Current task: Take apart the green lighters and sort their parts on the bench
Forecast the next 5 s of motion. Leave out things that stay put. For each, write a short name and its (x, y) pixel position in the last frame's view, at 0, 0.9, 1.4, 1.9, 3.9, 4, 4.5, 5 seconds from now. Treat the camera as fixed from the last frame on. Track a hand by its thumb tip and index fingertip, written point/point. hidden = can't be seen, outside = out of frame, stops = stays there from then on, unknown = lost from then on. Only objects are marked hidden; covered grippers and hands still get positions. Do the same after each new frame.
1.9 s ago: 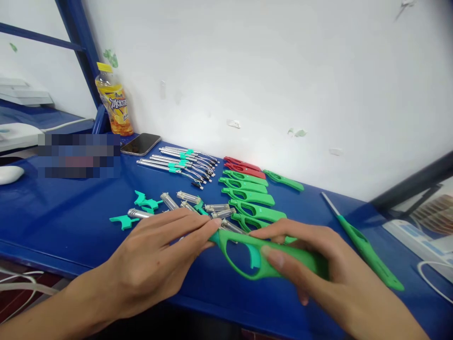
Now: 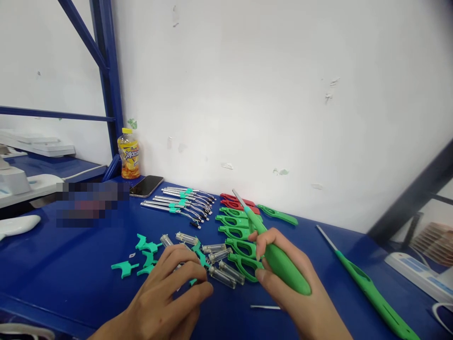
green long-neck lighter: (266, 241) (227, 277) (223, 281) (215, 265) (203, 321) stops
small red-handled screwdriver: (275, 307) (275, 307) (275, 307) (275, 307) (270, 301) (273, 292) (279, 285) (263, 283)
left hand: (186, 285)/(216, 296) (184, 273)/(211, 261) (185, 267)/(211, 260) (184, 259)/(209, 243) (157, 263)/(183, 258) (167, 260)/(180, 269) (178, 258)/(182, 267) (176, 260)/(180, 267)
right hand: (251, 271)/(260, 262) (307, 331)/(265, 312) (269, 311)/(242, 308) (261, 235)/(246, 260) (267, 304)/(263, 309) (265, 295)/(264, 301) (272, 271)/(276, 272) (266, 267)/(268, 266)

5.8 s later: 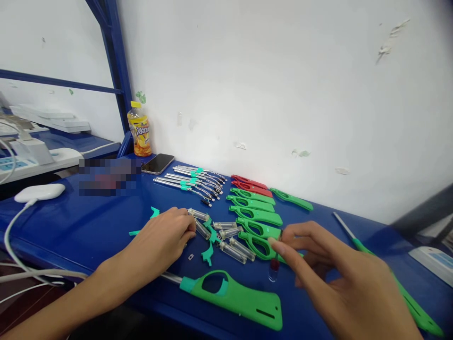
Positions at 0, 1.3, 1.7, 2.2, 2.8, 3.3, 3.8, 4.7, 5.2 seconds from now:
small red-handled screwdriver: (275, 262) (236, 265) (238, 258) (238, 254) (237, 252) (239, 251) (241, 256) (264, 260) (283, 251)
left hand: (187, 231)/(190, 238) (234, 239)/(220, 256) (233, 236)/(220, 256) (231, 235)/(222, 250) (227, 238)/(224, 252) (228, 239)/(229, 251) (227, 243)/(226, 254) (222, 243)/(223, 261) (230, 254)/(235, 265)
right hand: (274, 242)/(281, 244) (238, 265)/(226, 269) (239, 259)/(228, 263) (240, 255)/(228, 259) (242, 251)/(232, 257) (244, 252)/(233, 256) (242, 258)/(228, 259) (256, 267)/(244, 253) (274, 246)/(282, 250)

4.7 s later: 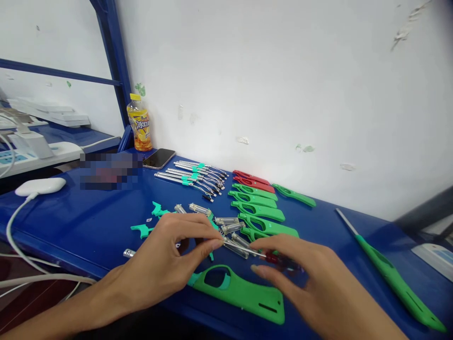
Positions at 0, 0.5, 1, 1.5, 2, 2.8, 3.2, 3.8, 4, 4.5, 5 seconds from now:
green long-neck lighter: (217, 284) (217, 284) (217, 284) (217, 284) (202, 279) (205, 277) (204, 276) (190, 276) stops
small red-handled screwdriver: (268, 256) (288, 247) (289, 251) (316, 263) (323, 286) (324, 288) (323, 286) (295, 271) (292, 273) (284, 278) (288, 283)
left hand: (225, 238)/(226, 257) (234, 249)/(238, 261) (240, 265)/(244, 267) (265, 277)/(270, 278) (286, 302)/(297, 293) (302, 305)/(299, 302) (275, 321)/(290, 297) (251, 298)/(262, 287) (252, 297)/(260, 284) (250, 299)/(259, 286) (250, 301)/(259, 284)
right hand: (259, 262)/(247, 249) (280, 242)/(287, 246) (281, 248)/(291, 243) (322, 247)/(299, 217) (326, 278)/(297, 264) (321, 275)/(302, 257) (320, 274)/(293, 250) (302, 258)/(279, 247) (299, 261)/(284, 253) (272, 257)/(282, 280) (281, 259)/(295, 293)

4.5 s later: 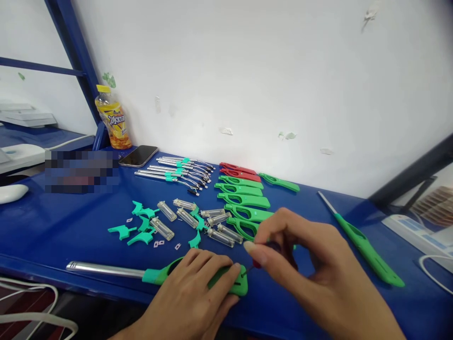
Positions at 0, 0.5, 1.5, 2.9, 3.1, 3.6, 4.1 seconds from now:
right hand: (246, 243)/(256, 263) (253, 244)/(268, 274) (270, 225)/(245, 250) (272, 246)/(266, 268) (255, 247)/(274, 257) (264, 246)/(263, 264) (269, 240)/(258, 258)

